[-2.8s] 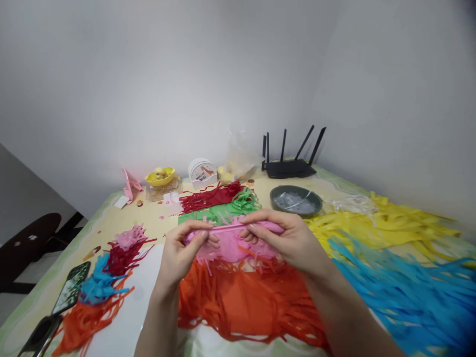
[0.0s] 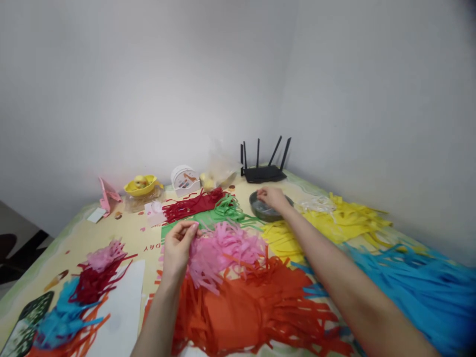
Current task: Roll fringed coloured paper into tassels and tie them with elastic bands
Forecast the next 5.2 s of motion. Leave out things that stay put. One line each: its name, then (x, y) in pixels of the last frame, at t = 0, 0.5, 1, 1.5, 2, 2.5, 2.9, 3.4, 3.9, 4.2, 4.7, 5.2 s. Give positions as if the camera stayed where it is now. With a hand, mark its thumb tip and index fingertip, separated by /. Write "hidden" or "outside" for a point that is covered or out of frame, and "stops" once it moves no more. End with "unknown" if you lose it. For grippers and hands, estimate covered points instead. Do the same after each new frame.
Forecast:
pink fringed paper: (195, 250) (204, 254) (209, 257) (211, 263) (214, 261) (217, 261) (221, 263) (213, 262) (210, 255) (212, 255) (116, 245) (112, 248)
left hand: (199, 224)/(198, 226) (201, 233)/(202, 233) (202, 237)/(205, 241) (204, 238)/(205, 239) (206, 240)/(206, 240) (210, 238)/(209, 239) (207, 241)/(208, 242) (210, 241)/(205, 239) (211, 238)/(208, 240) (214, 244)/(213, 244) (115, 245)/(117, 244) (235, 210)/(236, 209)
right hand: (253, 194)/(254, 194) (204, 233)/(209, 230) (203, 237)/(207, 233) (204, 237)/(207, 233) (206, 237)/(210, 237) (206, 237)/(209, 236) (205, 240)/(208, 237) (212, 234)/(211, 236) (228, 217)/(227, 222) (213, 232)/(215, 240) (283, 233)/(274, 226) (355, 233)/(350, 231)

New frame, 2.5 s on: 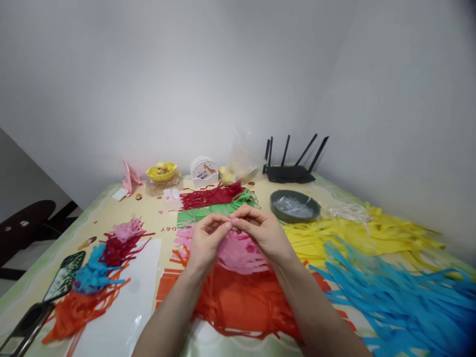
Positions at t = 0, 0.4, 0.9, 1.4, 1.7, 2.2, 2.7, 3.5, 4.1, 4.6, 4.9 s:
pink fringed paper: (232, 248) (236, 251) (228, 249) (225, 243) (227, 243) (137, 222) (132, 225) stops
yellow fringed paper: (363, 236) (363, 236) (363, 236) (363, 236) (363, 236) (363, 236) (363, 236) (351, 221) (366, 213) (388, 215) (403, 200)
left hand: (233, 224)/(232, 225) (229, 226)/(230, 227) (233, 227)/(227, 224) (232, 224)/(228, 226) (236, 230)/(233, 230) (139, 219)/(141, 219) (257, 202)/(257, 202) (388, 239)/(378, 228) (348, 187)/(345, 186) (378, 197)/(378, 195) (379, 169)/(381, 168)
right hand: (231, 221)/(233, 221) (229, 223)/(232, 222) (237, 220)/(235, 221) (254, 206)/(252, 211) (236, 218)/(238, 226) (314, 227)/(302, 221) (391, 245)/(385, 242) (386, 228)/(386, 227) (355, 232)/(354, 225) (340, 224)/(340, 217) unknown

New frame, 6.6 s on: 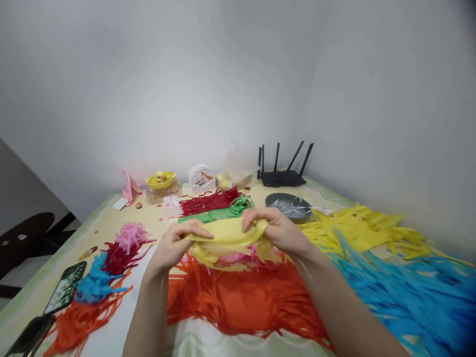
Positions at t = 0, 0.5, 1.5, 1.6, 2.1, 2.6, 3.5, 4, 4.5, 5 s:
yellow fringed paper: (228, 236) (226, 225) (232, 234) (232, 235) (230, 235) (229, 232) (232, 236) (228, 234) stops
left hand: (197, 241)/(212, 238) (190, 241)/(195, 214) (206, 244)/(210, 246) (214, 242)/(210, 247) (216, 236)/(211, 241) (203, 238)/(210, 239) (226, 243)/(223, 234) (213, 235)/(220, 232) (213, 235)/(207, 245) (213, 232)/(219, 228)
right hand: (249, 230)/(244, 233) (251, 227)/(250, 222) (260, 236)/(263, 241) (260, 233)/(262, 243) (246, 230)/(247, 232) (252, 230)/(251, 234) (243, 233)/(241, 235) (246, 229)/(242, 230) stops

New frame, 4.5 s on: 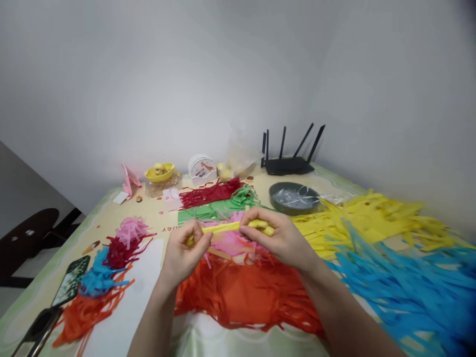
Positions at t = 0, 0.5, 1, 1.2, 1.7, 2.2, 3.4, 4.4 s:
yellow fringed paper: (225, 227) (229, 229) (225, 230) (224, 239) (234, 230) (239, 236) (200, 228) (205, 233)
left hand: (209, 234)/(203, 245) (209, 231)/(215, 226) (204, 241)/(215, 243) (216, 242)/(221, 237) (217, 234)/(232, 229) (217, 226)/(222, 223) (203, 212)/(204, 210) (220, 229)/(223, 230)
right hand: (242, 227)/(241, 228) (245, 226)/(237, 226) (247, 232)/(235, 238) (240, 244)/(228, 249) (230, 234)/(228, 241) (224, 227)/(219, 227) (262, 185)/(263, 187) (227, 230)/(230, 243)

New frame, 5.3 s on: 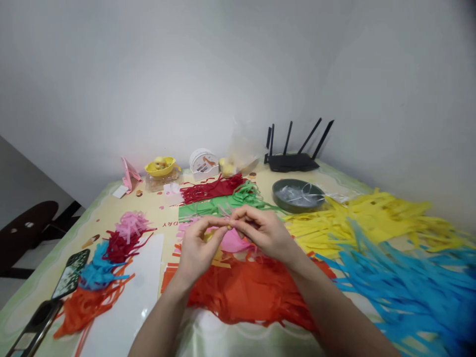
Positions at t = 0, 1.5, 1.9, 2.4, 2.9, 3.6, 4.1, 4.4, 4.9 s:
yellow fringed paper: (221, 246) (222, 250) (211, 240) (138, 212) stops
yellow fringed paper: (374, 219) (374, 219) (374, 219) (374, 219) (374, 219) (342, 211) (350, 206) (366, 204) (361, 171)
left hand: (226, 227)/(228, 227) (231, 227)/(229, 229) (204, 212)/(205, 211) (150, 212)/(145, 211) (301, 204)/(303, 204) (390, 229)/(377, 218) (387, 219)/(375, 214) (380, 204)/(369, 204) (327, 156)/(328, 158)
right hand: (230, 223)/(230, 227) (233, 222)/(233, 227) (239, 211)/(236, 210) (285, 216)/(276, 216) (399, 222)/(397, 214) (395, 220)/(391, 214) (399, 218)/(397, 214) (389, 223)/(384, 219) (349, 208)/(347, 202)

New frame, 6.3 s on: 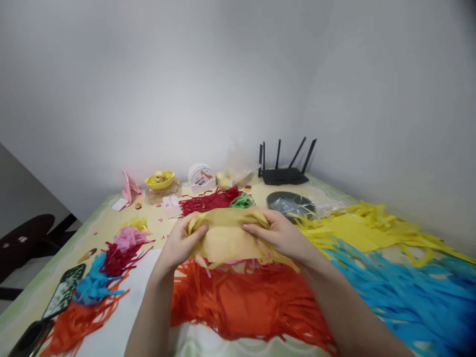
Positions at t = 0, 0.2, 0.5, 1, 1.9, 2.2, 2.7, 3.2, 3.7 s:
yellow fringed paper: (227, 234) (231, 236) (235, 231) (237, 232) (242, 232) (240, 232) (241, 235) (240, 236) (236, 239)
left hand: (209, 227)/(209, 229) (208, 235)/(215, 234) (206, 242)/(218, 246) (225, 257)/(227, 220) (216, 237)/(226, 227) (211, 237)/(213, 242) (223, 237)/(216, 233) (221, 238)/(217, 246) (224, 241)/(217, 243)
right hand: (241, 226)/(239, 226) (248, 228)/(248, 233) (253, 231)/(259, 235) (264, 229)/(263, 238) (259, 230)/(268, 239) (261, 233)/(269, 242) (274, 237)/(255, 242) (259, 227)/(252, 213) (243, 240)/(258, 245)

